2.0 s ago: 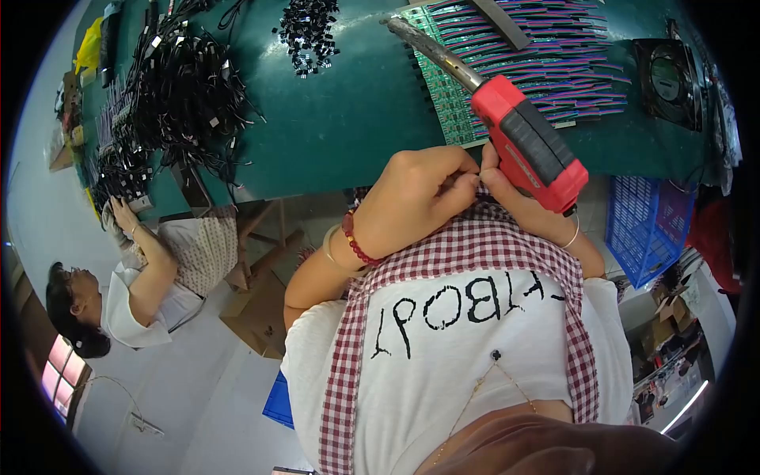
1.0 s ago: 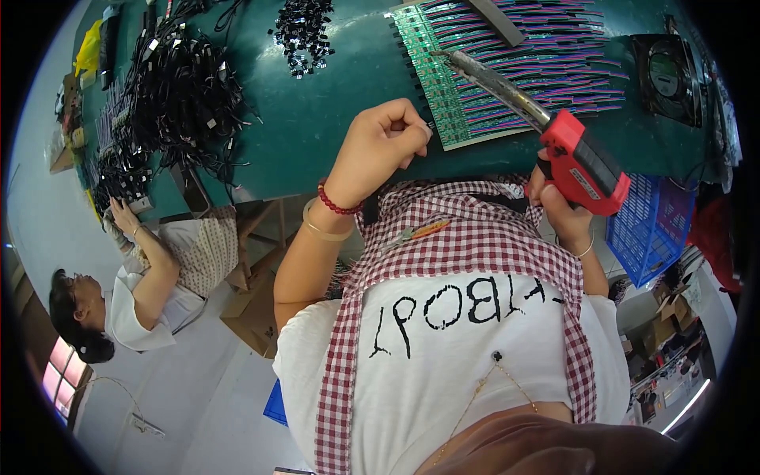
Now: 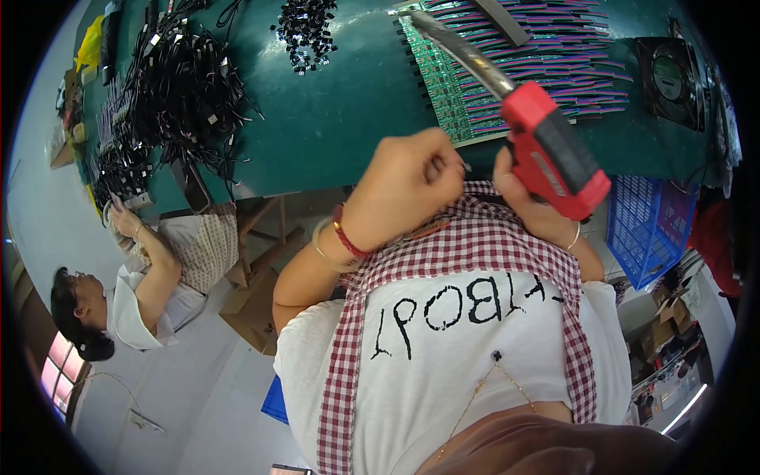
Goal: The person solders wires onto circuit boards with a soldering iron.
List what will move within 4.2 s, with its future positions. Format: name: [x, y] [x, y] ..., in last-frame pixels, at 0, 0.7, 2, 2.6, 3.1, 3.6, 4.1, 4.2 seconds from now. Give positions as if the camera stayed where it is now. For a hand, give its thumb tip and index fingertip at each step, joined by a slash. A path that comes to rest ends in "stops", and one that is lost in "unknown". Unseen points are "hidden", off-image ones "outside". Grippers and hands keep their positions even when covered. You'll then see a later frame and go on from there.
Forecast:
red soldering gun: [550, 145] [573, 189] [567, 194] [565, 195] [569, 198] [570, 194] [581, 197] [579, 194]
left hand: [456, 173]/[454, 169] [432, 121]/[425, 127] [434, 119]/[424, 125] unknown
right hand: [491, 172]/[491, 151] [545, 220]/[541, 179] [540, 224]/[537, 187] [537, 224]/[536, 189] [540, 226]/[538, 194] [542, 225]/[539, 193] [550, 227]/[544, 189] [549, 225]/[543, 187]

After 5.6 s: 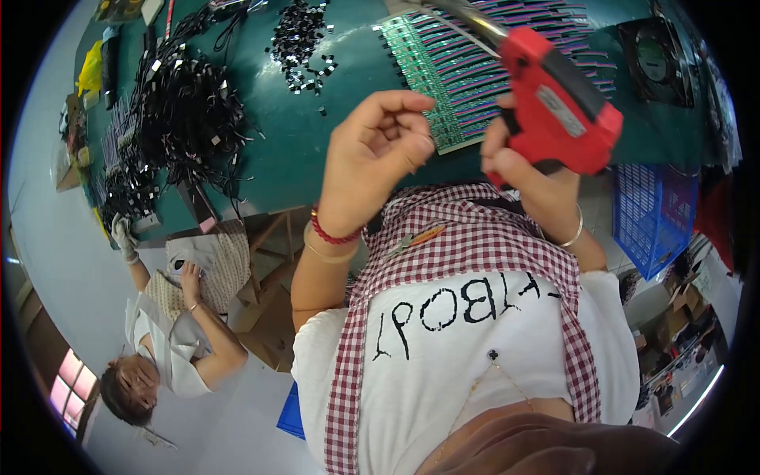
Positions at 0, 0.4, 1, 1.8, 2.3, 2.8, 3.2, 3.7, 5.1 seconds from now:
red soldering gun: [553, 95] [512, 114] [565, 151] [569, 193] [569, 194] [572, 192] [572, 195] [575, 191] [599, 181]
small black component with metal legs: hidden [463, 169] [429, 145] hidden hidden hidden hidden hidden [430, 134]
left hand: [427, 137]/[425, 107] [462, 177]/[454, 156] [424, 150]/[424, 152] unknown
right hand: [505, 146]/[507, 116] [471, 169]/[469, 151] [518, 189]/[519, 148] [542, 225]/[538, 188] [544, 222]/[544, 194] [542, 228]/[540, 196] [542, 230]/[541, 206] [546, 226]/[542, 192] [565, 211]/[559, 176]

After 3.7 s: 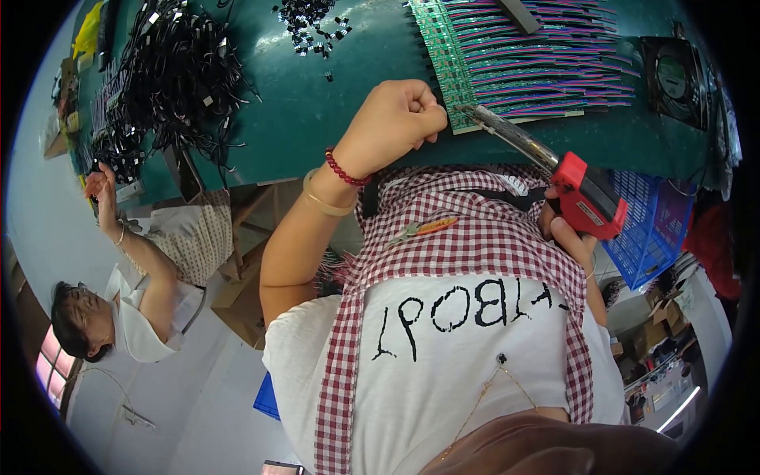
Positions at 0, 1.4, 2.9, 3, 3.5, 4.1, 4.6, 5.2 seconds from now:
red soldering gun: [584, 191] [610, 184] [542, 149] [542, 149] [586, 195] [577, 198] stops
small black component with metal legs: [329, 77] [325, 64] [487, 178] [485, 180] hidden hidden hidden hidden
left hand: [441, 116]/[433, 122] [328, 67]/[311, 64] [470, 185]/[467, 177] [465, 182]/[461, 175] [441, 131]/[434, 133] [444, 125]/[437, 130] stops
right hand: [552, 223]/[549, 188] [574, 210]/[569, 174] [491, 193]/[492, 145] [491, 193]/[491, 146] [551, 223]/[548, 185] [542, 228]/[544, 198] stops

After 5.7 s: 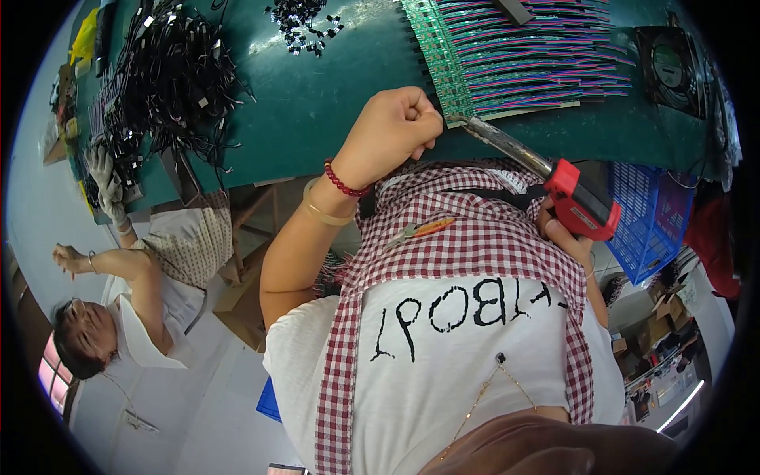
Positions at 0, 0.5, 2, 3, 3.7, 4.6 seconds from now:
red soldering gun: [577, 196] [584, 195] [632, 144] [648, 124] [636, 118] [582, 86]
bunch of black USB cables: hidden hidden [257, 94] [290, 86] stops
coiled black USB cable: hidden hidden hidden [233, 133] [276, 152] [431, 132]
right hand: [545, 227]/[548, 197] [550, 225]/[553, 188] [604, 171]/[594, 135] [610, 154]/[595, 104] [588, 147]/[584, 97] [514, 135]/[516, 123]

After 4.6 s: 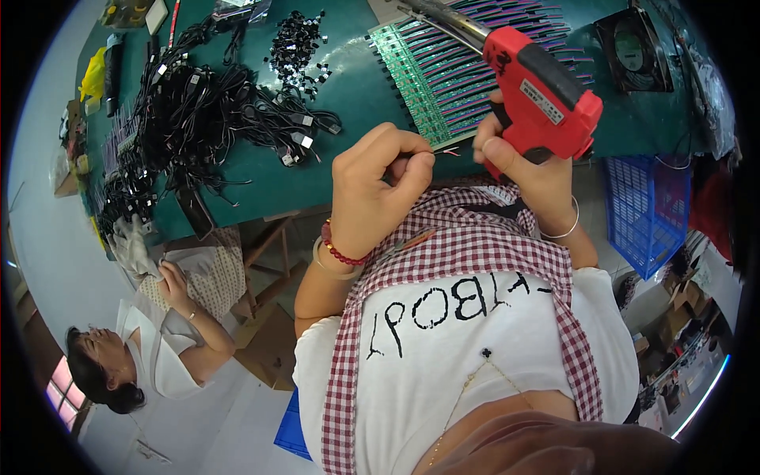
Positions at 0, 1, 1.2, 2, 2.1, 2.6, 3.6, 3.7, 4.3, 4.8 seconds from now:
red soldering gun: [534, 90] [564, 198] [562, 201] [565, 198] [562, 198] [571, 200] [580, 204] [587, 200] [605, 177] [602, 167]
coiled black USB cable: [410, 156] [346, 165] [346, 165] [345, 166] [346, 166] [346, 166] [341, 162] [344, 157] [368, 133] [364, 130]
left hand: [426, 155]/[423, 151] [426, 141]/[419, 137] [426, 142]/[418, 137] [424, 138]/[420, 139] [425, 137]/[421, 138] [426, 138]/[422, 136] [427, 138]/[424, 133] [432, 136]/[429, 130] [449, 136]/[446, 135] [448, 135]/[444, 134]
right hand: [481, 147]/[482, 136] [535, 226]/[537, 194] [532, 230]/[536, 202] [537, 230]/[537, 200] [535, 229]/[536, 200] [542, 229]/[540, 197] [546, 233]/[548, 205] [554, 227]/[554, 200] [577, 199]/[573, 177] [576, 186]/[572, 166]

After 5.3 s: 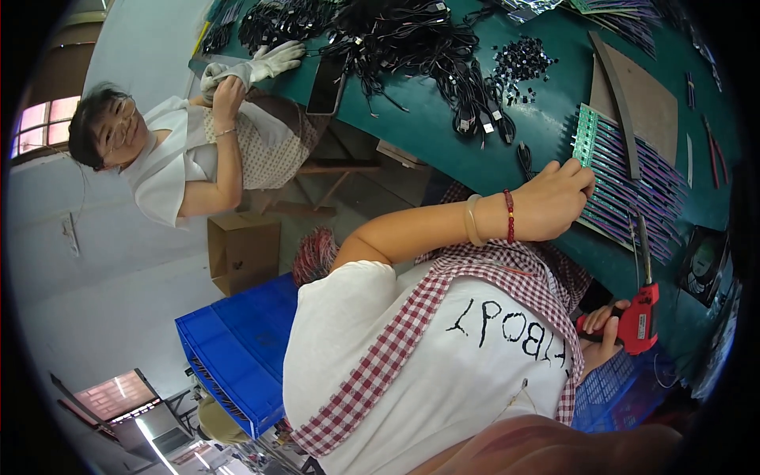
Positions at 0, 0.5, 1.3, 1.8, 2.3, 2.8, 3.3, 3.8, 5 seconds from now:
red soldering gun: [639, 316] [639, 315] [611, 322] [594, 321] [616, 327] [618, 326] [619, 324] [609, 326] [626, 328]
left hand: [572, 217]/[569, 214] [554, 199]/[567, 179] [559, 204]/[558, 201] [556, 203]/[561, 200] [561, 209]/[566, 207] [559, 210]/[566, 209] [560, 209]/[566, 207] [556, 206]/[557, 199] [570, 208]/[570, 205]
right hand: [615, 315]/[619, 299] [608, 318]/[616, 299] [581, 326]/[589, 307] [563, 329]/[576, 311] [584, 328]/[593, 311] [591, 327]/[597, 310] [593, 325]/[598, 308] [578, 329]/[587, 311] [601, 329]/[605, 311]

